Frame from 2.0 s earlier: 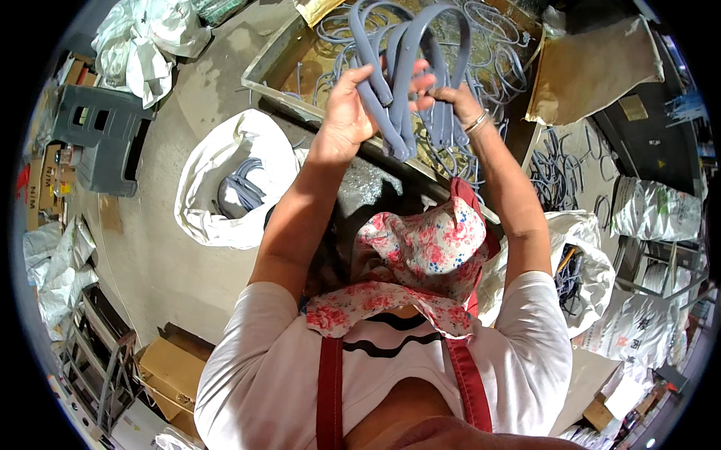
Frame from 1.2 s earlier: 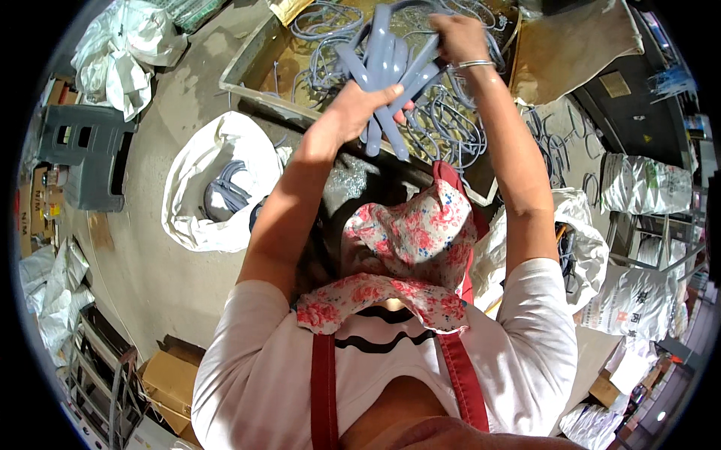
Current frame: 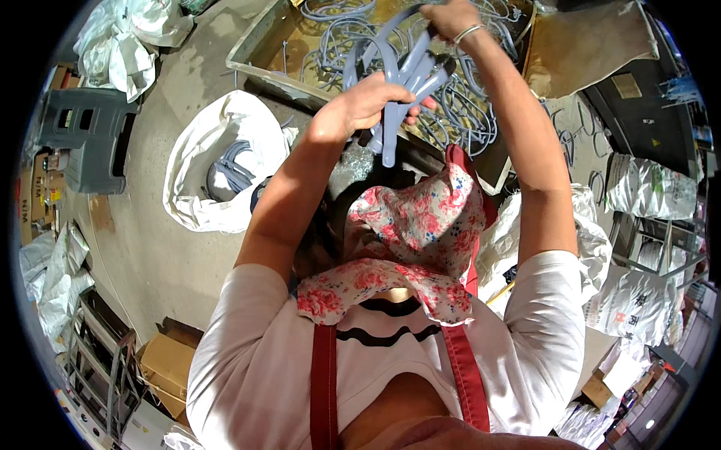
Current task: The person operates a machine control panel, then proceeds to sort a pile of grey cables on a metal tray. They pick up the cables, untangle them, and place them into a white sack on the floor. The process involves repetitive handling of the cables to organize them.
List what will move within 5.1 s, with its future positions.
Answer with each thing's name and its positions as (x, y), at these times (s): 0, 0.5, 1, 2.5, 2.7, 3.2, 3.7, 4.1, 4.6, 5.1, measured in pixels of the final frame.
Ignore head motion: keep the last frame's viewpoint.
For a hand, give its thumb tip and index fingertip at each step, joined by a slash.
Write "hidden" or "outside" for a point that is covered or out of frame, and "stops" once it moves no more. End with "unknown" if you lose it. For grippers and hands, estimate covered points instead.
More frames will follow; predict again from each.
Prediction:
bundle of curved grey strips: (397, 84) (385, 77) (389, 78) (235, 156) (233, 169) (261, 146) (247, 174) (243, 146) hidden hidden
bundle of curved grey strips: hidden hidden hidden hidden hidden hidden hidden hidden (476, 24) (428, 3)
white woven sack: (225, 163) (225, 163) (225, 163) (225, 163) (210, 177) (207, 169) (225, 155) stops
curved grey strip: (400, 19) (578, 92) hidden hidden hidden hidden hidden hidden hidden hidden
left hand: (415, 92)/(430, 85) (402, 70)/(411, 66) (372, 46)/(389, 56) (229, 183)/(228, 184) (227, 188)/(230, 188) (263, 156)/(249, 165) (245, 156)/(238, 173) (191, 143)/(195, 142) (369, 50)/(373, 56) (383, 41)/(386, 48)
right hand: (431, 12)/(443, 21) (592, 128)/(585, 136) (424, 70)/(402, 82) (275, 123)/(299, 127) (269, 140)/(279, 139) (274, 140)/(274, 136) (351, 92)/(353, 85) (404, 92)/(417, 97) (517, 68)/(501, 78) (471, 49)/(453, 68)

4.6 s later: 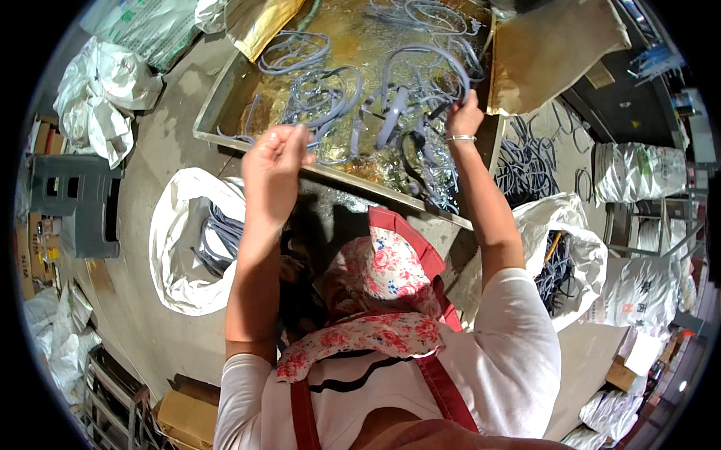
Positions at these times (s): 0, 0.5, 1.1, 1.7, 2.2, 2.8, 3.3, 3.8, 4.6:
bundle of curved grey strips: (426, 54) (367, 47) (297, 87) (343, 99) (307, 116) (236, 91) (336, 97) (283, 96) (319, 87)
left hand: (303, 131)/(309, 133) (325, 103)/(332, 107) (292, 88)/(305, 99) (350, 116)/(343, 123) (300, 96)/(302, 104) (269, 83)/(273, 89) (342, 110)/(333, 122) (297, 91)/(296, 85) (346, 102)/(343, 103)
right hand: (476, 93)/(461, 108) (422, 86)/(406, 112) (392, 163)/(393, 153) (360, 124)/(370, 121) (353, 161)/(355, 167) (420, 147)/(440, 155) (440, 89)/(443, 82) (402, 148)/(415, 148) (454, 149)/(464, 142)

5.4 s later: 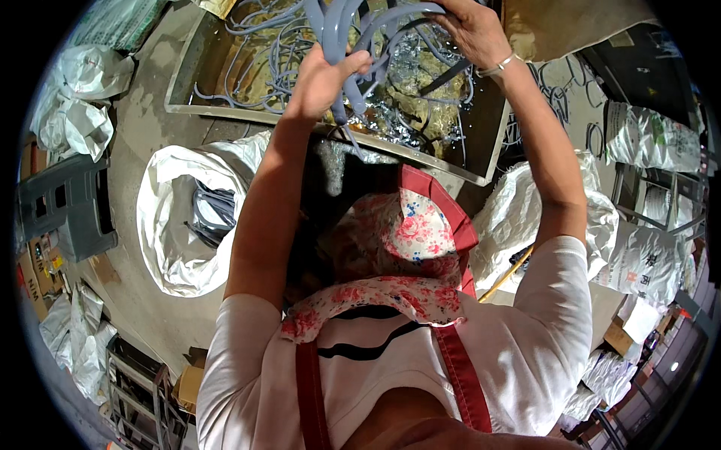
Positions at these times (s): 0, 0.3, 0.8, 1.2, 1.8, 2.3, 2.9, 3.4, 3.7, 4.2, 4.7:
bundle of curved grey strips: (336, 39) (288, 52) (291, 41) (299, 43) (274, 38) (294, 37) (268, 45) (253, 46) (262, 40) (296, 41) (281, 34)
curved grey strip: hidden hidden hidden hidden hidden (416, 62) (562, 90) hidden hidden hidden hidden
curved grey strip: hidden hidden hidden hidden hidden hidden hidden hidden (389, 57) outside hidden
left hand: (361, 54)/(355, 50) (300, 38)/(302, 40) (317, 50)/(316, 47) (304, 37)/(303, 39) (305, 39)/(299, 32) (333, 47)/(332, 41) (285, 31)/(294, 25) (282, 40)/(285, 33) (299, 38)/(300, 32) (328, 42)/(329, 38) (313, 40)/(309, 41)
right hand: (436, 16)/outside (397, 82)/(405, 73) (420, 44)/(425, 60) (415, 52)/(425, 57) (404, 106)/(420, 104) (442, 77)/(448, 74) (575, 113)/(582, 101) (375, 106)/(378, 100) (402, 69)/(409, 62) (430, 11)/(428, 28) (416, 88)/(427, 79)

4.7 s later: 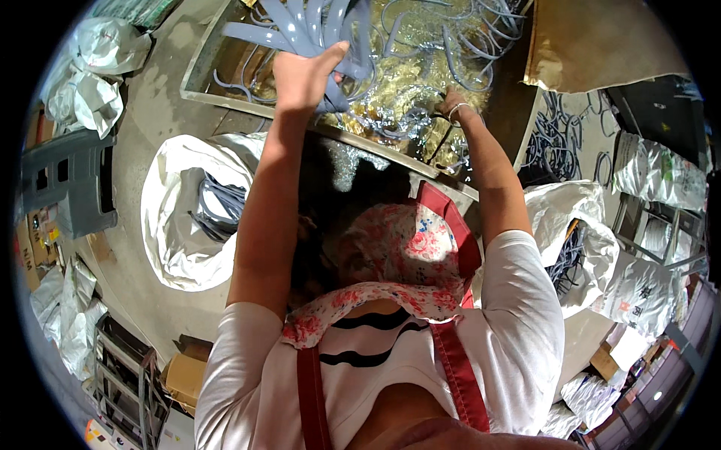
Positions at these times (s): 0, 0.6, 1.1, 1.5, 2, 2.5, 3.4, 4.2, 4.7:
bundle of curved grey strips: (310, 36) (326, 47) (248, 46) (316, 33) (343, 47) (318, 40) (304, 56) (344, 78) (349, 88)
left hand: (342, 47)/(337, 47) (356, 55)/(353, 45) (281, 41)/(273, 35) (341, 49)/(340, 40) (327, 33)/(331, 38) (269, 34)/(286, 32) (271, 29)/(283, 29) (279, 39)/(296, 37) (276, 44)/(295, 47)
right hand: (434, 101)/(446, 92) (439, 20)/(437, 7) (412, 131)/(413, 125) (473, 11)/(474, 34) (362, 135)/(349, 70) (320, 88)/(327, 59) (561, 132)/(581, 122) (419, 53)/(388, 73) (414, 67)/(372, 77)

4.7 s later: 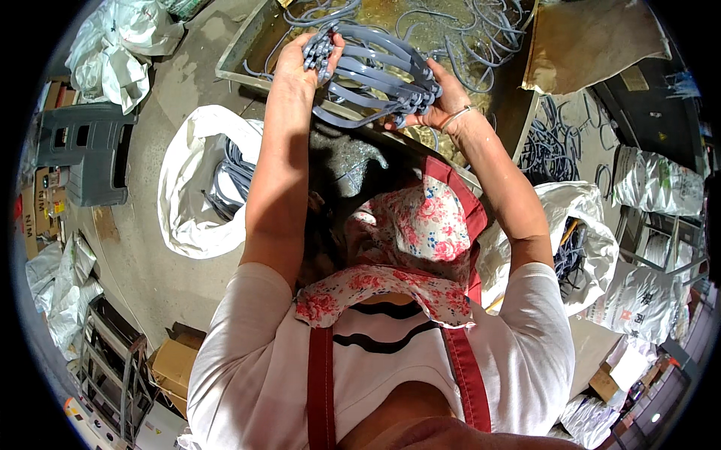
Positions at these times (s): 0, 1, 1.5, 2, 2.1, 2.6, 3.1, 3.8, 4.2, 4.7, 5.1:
bundle of curved grey strips: (372, 73) (361, 84) (360, 80) (364, 80) (364, 79) (357, 80) (350, 58) (348, 57) (352, 48) (363, 58) (373, 68)
left hand: (314, 32)/(330, 36) (310, 41)/(327, 40) (310, 40)/(330, 42) (315, 40)/(330, 38) (314, 39)/(326, 38) (319, 30)/(333, 36) (338, 29)/(350, 32) (350, 33)/(361, 33) (353, 32)/(365, 19) (361, 35)/(369, 32) (376, 52)/(387, 56)
right hand: (427, 58)/(392, 65) (418, 71)/(387, 79) (419, 73)/(387, 82) (419, 74)/(389, 81) (420, 73)/(389, 82) (413, 60)/(417, 57) (371, 84)/(374, 82) (393, 80)/(390, 72) (405, 72)/(404, 66) (411, 70)/(404, 67) (416, 54)/(413, 68)

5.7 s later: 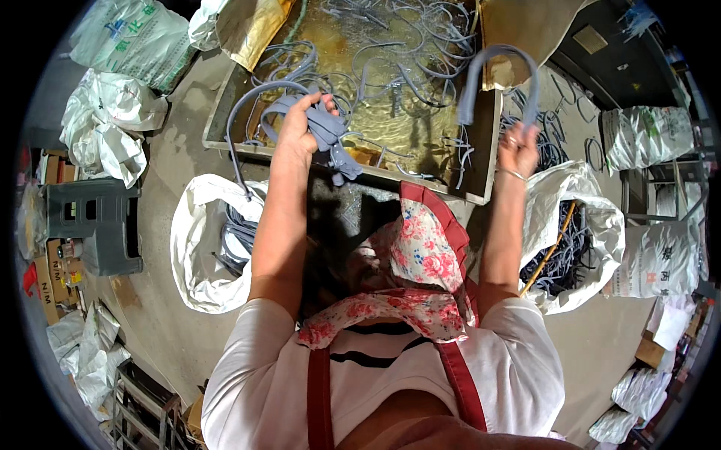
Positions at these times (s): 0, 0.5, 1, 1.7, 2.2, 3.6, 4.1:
bundle of curved grey strips: (310, 121) (328, 120) (330, 128) (332, 134) (320, 141) (346, 101) (375, 109)
curved grey strip: (501, 52) (607, 244) (592, 146) hidden hidden hidden hidden
left hand: (318, 93)/(327, 96) (315, 90)/(338, 86) (303, 91)/(333, 88) (294, 92)/(342, 84) (272, 115)/(339, 102) (295, 104)/(333, 113) (335, 97)/(363, 100)
right hand: (538, 129)/(520, 126) (602, 260)/(596, 260) (581, 174)/(588, 174) (365, 115)/(348, 124) (369, 108)/(340, 113) (393, 91)/(376, 101) (443, 85)/(441, 93)

